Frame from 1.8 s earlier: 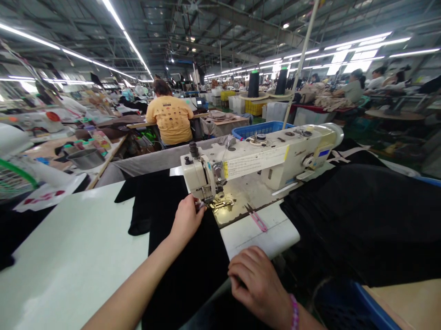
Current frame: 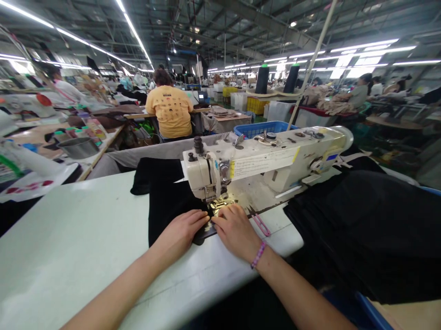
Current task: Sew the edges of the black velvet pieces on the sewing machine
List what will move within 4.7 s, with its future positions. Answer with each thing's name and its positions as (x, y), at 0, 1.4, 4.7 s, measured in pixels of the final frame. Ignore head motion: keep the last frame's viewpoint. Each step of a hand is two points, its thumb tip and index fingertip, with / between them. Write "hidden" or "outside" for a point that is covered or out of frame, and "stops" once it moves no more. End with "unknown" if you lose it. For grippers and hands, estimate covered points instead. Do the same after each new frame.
black velvet piece: (172, 209) (156, 214) (184, 303)
left hand: (195, 226)/(211, 219) (199, 221)/(198, 201) (117, 318)/(120, 313)
right hand: (216, 224)/(213, 225) (207, 259)/(194, 261) (228, 260)/(240, 278)

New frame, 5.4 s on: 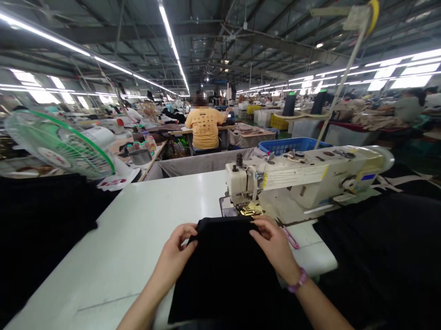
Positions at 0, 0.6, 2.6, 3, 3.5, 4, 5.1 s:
black velvet piece: (222, 270) (229, 272) (229, 273) (206, 277) (220, 266) (222, 260) (212, 205)
left hand: (197, 239)/(196, 235) (193, 241)/(198, 239) (185, 242)/(171, 238) (224, 218)/(221, 214) (233, 213)/(233, 211) (234, 209)/(233, 204) (238, 222)/(242, 220)
right hand: (251, 228)/(250, 225) (271, 238)/(267, 233) (269, 237)/(272, 228) (255, 300)/(252, 294) (270, 289)/(259, 289) (269, 281)/(258, 281) (365, 236)/(369, 231)

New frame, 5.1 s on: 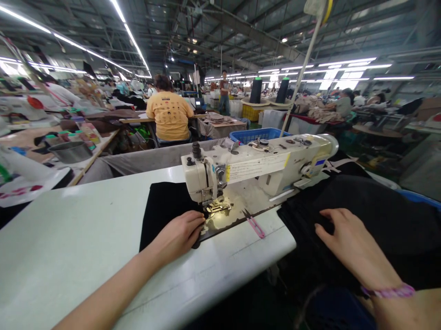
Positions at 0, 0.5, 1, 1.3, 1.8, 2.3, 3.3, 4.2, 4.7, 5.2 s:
black velvet piece: (169, 211) (161, 209) (141, 217) (142, 213) (173, 233) (178, 233) (138, 270) (132, 271) (136, 264) (142, 260)
left hand: (201, 226)/(208, 222) (193, 222)/(190, 207) (174, 204)/(179, 202) (176, 193)/(179, 186) (170, 217)/(174, 214) (163, 225)/(170, 214) (149, 219)/(152, 222) (132, 208)/(142, 221) (148, 214)/(147, 222) (151, 214)/(151, 221)
right hand: (319, 220)/(321, 213) (325, 220)/(329, 225) (349, 211)/(350, 213) (328, 213)/(324, 210) (203, 246)/(196, 228) (194, 236)/(196, 232) (181, 265)/(193, 271) (173, 272)/(186, 275) (178, 274)/(188, 277) (175, 261)/(182, 274)

